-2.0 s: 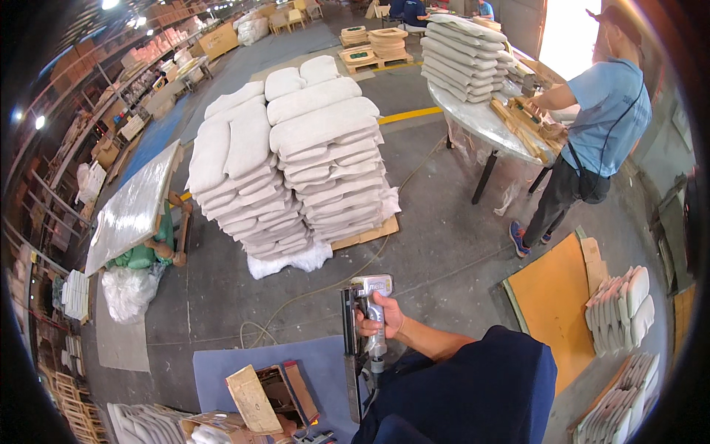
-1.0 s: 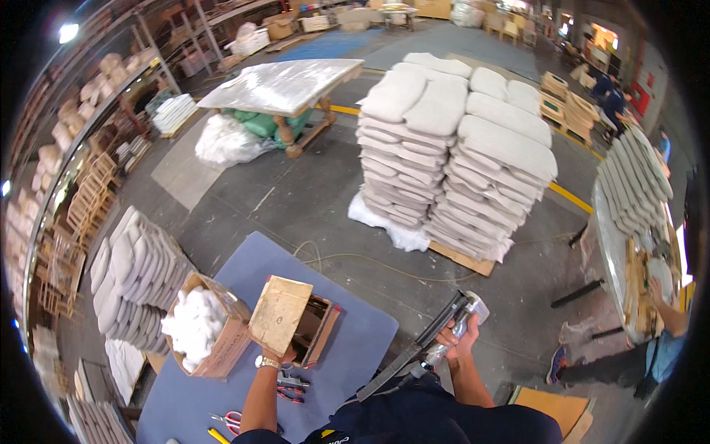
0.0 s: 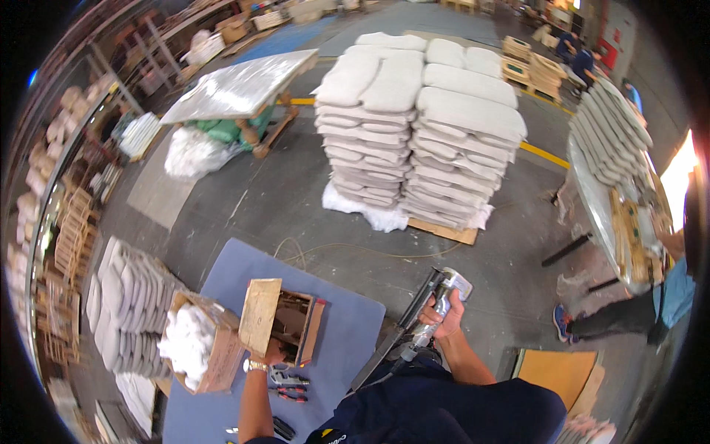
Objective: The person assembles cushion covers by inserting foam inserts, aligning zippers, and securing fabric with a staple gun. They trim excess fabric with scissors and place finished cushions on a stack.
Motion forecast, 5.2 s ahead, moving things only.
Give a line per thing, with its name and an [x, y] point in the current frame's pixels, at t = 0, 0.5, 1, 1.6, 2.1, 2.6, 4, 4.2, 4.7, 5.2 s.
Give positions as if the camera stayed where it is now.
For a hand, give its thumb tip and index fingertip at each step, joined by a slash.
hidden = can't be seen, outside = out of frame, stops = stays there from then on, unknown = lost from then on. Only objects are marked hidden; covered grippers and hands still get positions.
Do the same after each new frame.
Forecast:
silver pneumatic staple gun: [434, 309] [431, 312] [432, 304] [399, 350] [348, 400] [403, 410] [456, 422] [459, 423] [440, 429] outside
bunch of staple strips: hidden hidden [331, 399] [271, 404] [265, 409] stops
single staple strip: hidden hidden hidden hidden hidden hidden [445, 422] [447, 407] hidden hidden
left hand: [285, 354]/[280, 348] [279, 345]/[279, 342] [333, 409]/[329, 407] [272, 411]/[265, 413] outside [297, 398]/[283, 400] outside/[433, 435] outside/[432, 433] outside outside
right hand: [460, 289]/[431, 296] [467, 284]/[440, 291] [453, 252]/[434, 281] [427, 308]/[398, 345] [364, 370]/[331, 382] [429, 393]/[387, 395] [482, 377]/[455, 404] [484, 374]/[454, 398] [461, 377]/[427, 394] [406, 434]/[375, 433]

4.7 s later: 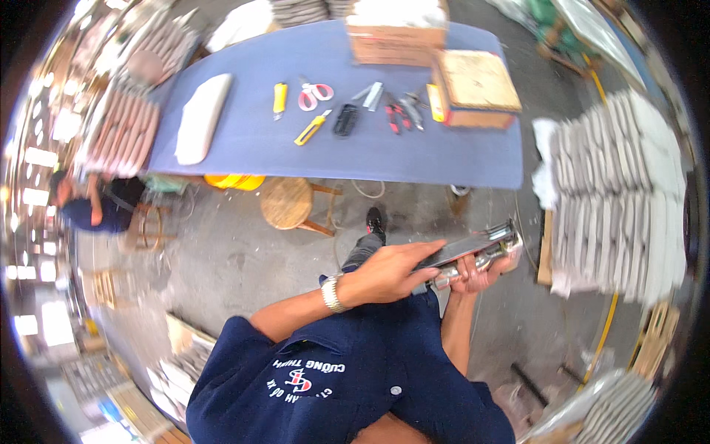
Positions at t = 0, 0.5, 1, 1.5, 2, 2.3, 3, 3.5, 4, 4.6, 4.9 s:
silver pneumatic staple gun: [472, 255] [410, 230] [216, 233] [198, 179] [253, 117] [254, 122] stops
light grey fabric-covered cushion: [203, 118] [203, 118] [203, 118] [203, 118] [203, 118] [204, 124] [203, 121] [142, 108] [136, 110] [136, 118] [145, 120]
left hand: [433, 275]/[440, 241] [399, 249]/[393, 199] [249, 251]/[227, 219] [208, 268]/[202, 260] [172, 192]/[172, 186] [185, 174]/[193, 175] [204, 160]/[213, 164] [144, 116]/[147, 111] [138, 99]/[139, 95] [120, 107]/[125, 104] [125, 118]/[126, 110]
right hand: [506, 265]/[487, 234] [457, 219]/[432, 191] [266, 222]/[265, 204] [229, 184]/[224, 156] [265, 122]/[269, 107] [233, 134]/[246, 131] [253, 125]/[270, 131] [200, 146]/[200, 152] [192, 101]/[200, 98] [162, 116]/[159, 111] [168, 116]/[162, 108]

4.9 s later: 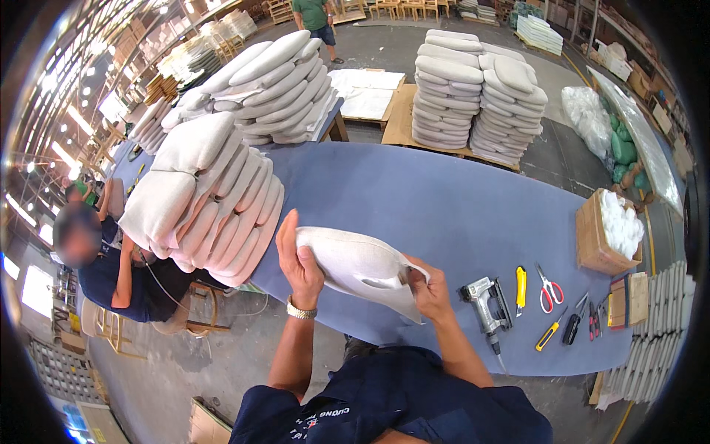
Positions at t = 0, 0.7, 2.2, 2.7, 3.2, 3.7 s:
light grey fabric-covered cushion: [357, 268] [364, 261] [397, 248] [397, 241] [395, 263] [413, 280]
left hand: [306, 241]/[299, 213] [352, 286]/[350, 271] [191, 402]/[157, 359] [395, 312]/[373, 279] [356, 275]/[360, 276] [383, 262]/[376, 278]
right hand: [408, 278]/[394, 255] [391, 271]/[382, 256] [428, 265]/[421, 257] [421, 259]/[418, 246] [423, 243]/[419, 237] [450, 235]/[445, 242]

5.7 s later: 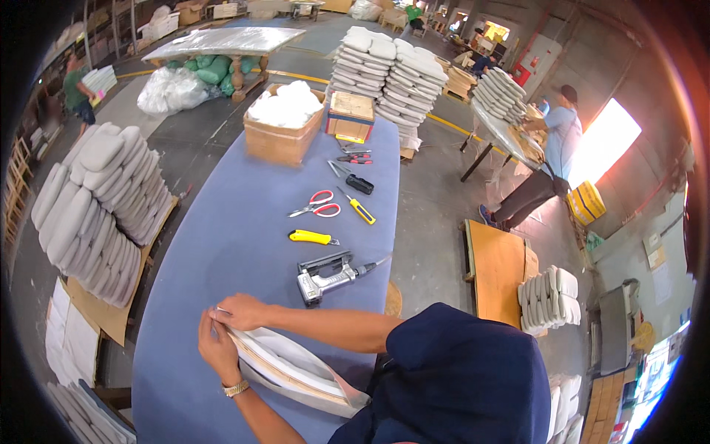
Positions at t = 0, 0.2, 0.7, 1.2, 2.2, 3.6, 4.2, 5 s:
silver pneumatic staple gun: [326, 276] [326, 276] [326, 276] [326, 276] [326, 276] [322, 271] [238, 310] [235, 308]
light grey fabric-covered cushion: [291, 369] [291, 365] [283, 363] [269, 364] [284, 371] [271, 363] [264, 365] [239, 363]
left hand: [214, 319]/[211, 311] [213, 314]/[216, 305] [224, 327]/[230, 319] [228, 337]/[235, 331] [224, 325]/[212, 309] [228, 330]/[207, 312] [233, 333]/[205, 313] [223, 335]/[202, 317]
right hand: [212, 315]/[223, 323] [213, 311]/[224, 318] [231, 335]/[241, 332] [239, 348]/[255, 343] [243, 346]/[257, 343] [336, 282]/[304, 261] [254, 320]/[215, 306] [229, 328]/[206, 318]

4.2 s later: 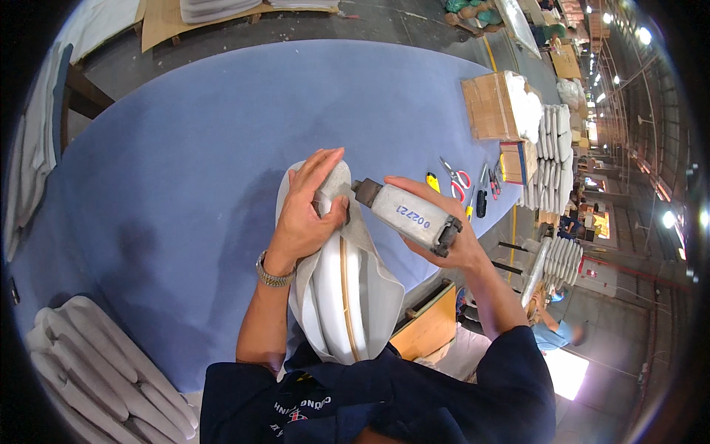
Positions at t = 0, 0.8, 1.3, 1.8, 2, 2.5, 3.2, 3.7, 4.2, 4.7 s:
silver pneumatic staple gun: [408, 215] [388, 197] [389, 202] [391, 200] [384, 195] [400, 223] [406, 253] stops
light grey fabric-covered cushion: [338, 272] [326, 250] [335, 253] [334, 252] [336, 264] [340, 305] [446, 402] [416, 392] [357, 380] [350, 362]
left hand: [336, 202]/[340, 152] [336, 200]/[336, 154] [346, 139]/[347, 174] [337, 138]/[344, 170] [332, 138]/[340, 170] [354, 117]/[362, 174] [495, 391]/[470, 393] [429, 394]/[397, 426] [341, 433]/outside [333, 441]/outside
right hand: [405, 239]/[390, 179] [392, 225]/[357, 170] [387, 231]/[360, 168] [389, 229]/[361, 166] [388, 230]/[364, 167] [385, 230]/[392, 204] [492, 363]/[446, 360] [456, 373]/[364, 381] [373, 312]/[330, 312] [372, 337]/[363, 308]

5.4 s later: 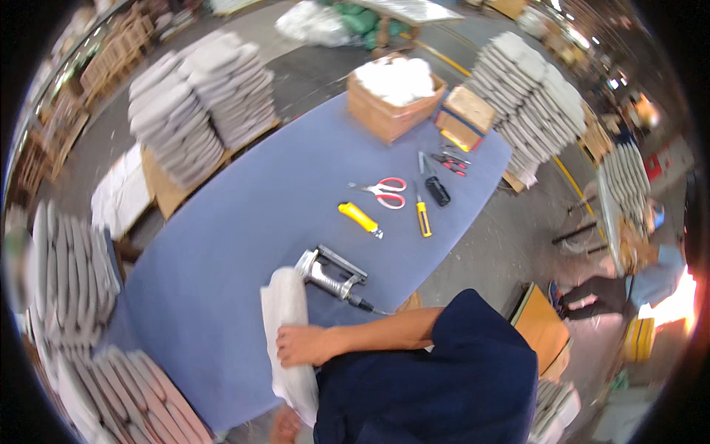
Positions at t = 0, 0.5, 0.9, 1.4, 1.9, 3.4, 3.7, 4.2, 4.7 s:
light grey fabric-covered cushion: [290, 339] [300, 345] [308, 339] [312, 337] [306, 333] [269, 359] [241, 345] [238, 294] [247, 281]
left hand: [260, 384]/[248, 381] [274, 355]/[269, 357] [272, 363]/[273, 365] [269, 355]/[278, 363] [264, 354]/[272, 358] [244, 406]/[250, 390] [279, 383]/[243, 378] [285, 328]/[262, 330] [277, 307]/[256, 300]
right hand: [307, 357]/[288, 359] [272, 311]/[260, 296] [273, 346]/[268, 337] [265, 345]/[276, 331] [267, 317]/[271, 301] [284, 361]/[256, 359] [248, 329]/[221, 330] [252, 285]/[249, 274] [280, 272]/[270, 268]

